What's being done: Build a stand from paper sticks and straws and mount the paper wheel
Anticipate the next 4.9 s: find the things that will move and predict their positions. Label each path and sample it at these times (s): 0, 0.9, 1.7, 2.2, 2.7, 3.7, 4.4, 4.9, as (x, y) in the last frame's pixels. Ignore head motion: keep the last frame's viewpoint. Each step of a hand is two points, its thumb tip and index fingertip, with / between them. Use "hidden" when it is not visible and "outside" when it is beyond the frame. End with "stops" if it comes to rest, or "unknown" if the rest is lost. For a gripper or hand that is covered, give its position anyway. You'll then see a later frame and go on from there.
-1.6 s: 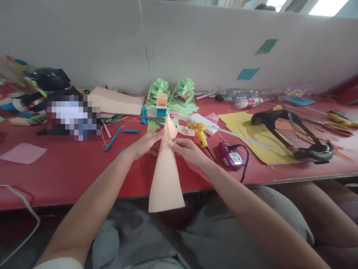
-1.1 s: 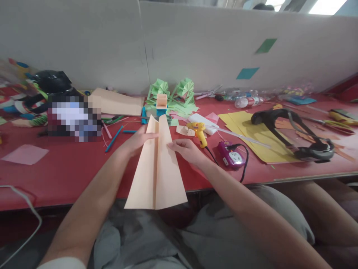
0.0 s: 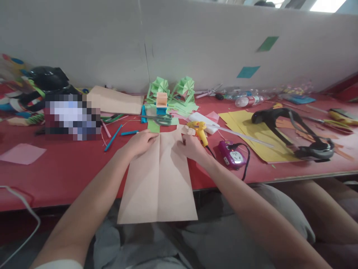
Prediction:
peach paper sheet: (159, 176) (157, 176) (156, 171) (155, 171) (154, 172) (160, 159) stops

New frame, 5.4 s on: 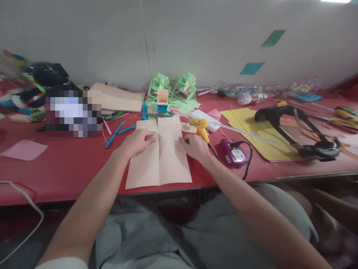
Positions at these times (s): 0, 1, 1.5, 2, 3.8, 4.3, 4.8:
peach paper sheet: (160, 152) (160, 151) (161, 151) (162, 149) (162, 144) (163, 143) (163, 141)
left hand: (154, 139)/(155, 136) (156, 142)/(155, 139) (156, 142)/(155, 135) (158, 146)/(155, 143) unknown
right hand: (181, 139)/(185, 147) (178, 139)/(186, 147) (180, 141)/(188, 147) (181, 142)/(186, 145) (180, 144)/(191, 150) stops

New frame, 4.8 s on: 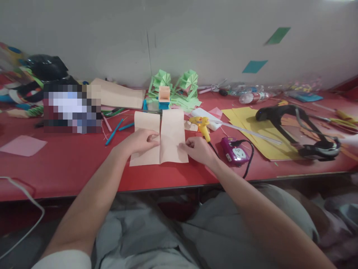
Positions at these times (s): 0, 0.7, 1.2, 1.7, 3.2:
peach paper sheet: (164, 138) (165, 138) (165, 136) (167, 136) (176, 134)
left hand: (159, 144)/(158, 138) (160, 147)/(159, 136) (160, 147)/(155, 143) (160, 148)/(154, 144) (158, 154)/(157, 141)

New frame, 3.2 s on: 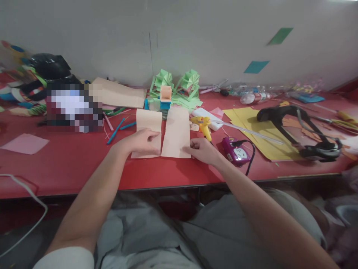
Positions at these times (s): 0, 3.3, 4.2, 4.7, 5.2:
peach paper sheet: (177, 134) (182, 134) (175, 143) (172, 147) (172, 144)
peach paper half-sheet: (148, 133) (144, 148) (143, 145) (140, 152) (140, 152)
left hand: (159, 153)/(158, 140) (150, 128)/(154, 118) (153, 125)/(151, 126) (158, 119)/(157, 112) (169, 132)/(167, 125)
right hand: (182, 148)/(192, 152) (190, 134)/(199, 142) unknown

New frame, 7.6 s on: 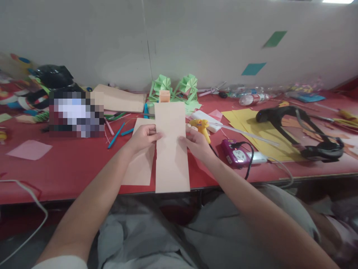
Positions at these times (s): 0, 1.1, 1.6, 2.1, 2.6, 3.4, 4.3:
peach paper sheet: (171, 148) (171, 155) (169, 159) stops
left hand: (166, 135)/(165, 132) (157, 139)/(158, 142) (163, 145)/(165, 148) (150, 148)/(152, 151) (145, 150)/(148, 152) (140, 151)/(151, 150) (161, 158)/(169, 151)
right hand: (179, 137)/(179, 134) (186, 143)/(183, 147) (175, 147)/(174, 149) (183, 147)/(181, 150) (196, 144)/(191, 148) (198, 150)/(195, 151) (183, 155)/(175, 148)

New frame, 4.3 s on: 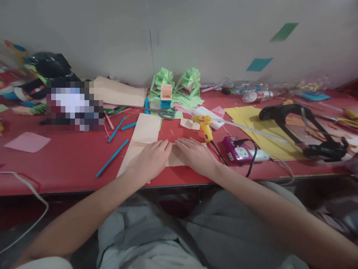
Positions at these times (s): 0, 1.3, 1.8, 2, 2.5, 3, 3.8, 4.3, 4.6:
peach paper sheet: (172, 155) (173, 155) (173, 155) (173, 155) (173, 158) (165, 171) (163, 175) stops
left hand: (162, 153)/(171, 146) (166, 155)/(172, 145) (166, 155)/(172, 145) (166, 155)/(172, 145) (166, 155)/(172, 148) (179, 147)/(175, 149) (184, 137)/(176, 142) (183, 130)/(181, 134) (185, 132)/(182, 137)
right hand: (184, 151)/(176, 143) (180, 162)/(177, 145) (190, 164)/(189, 145) (197, 160)/(193, 147) (201, 147)/(197, 148) (193, 133)/(193, 124) (182, 132)/(188, 138) (185, 133)/(186, 138) (183, 129)/(181, 133)

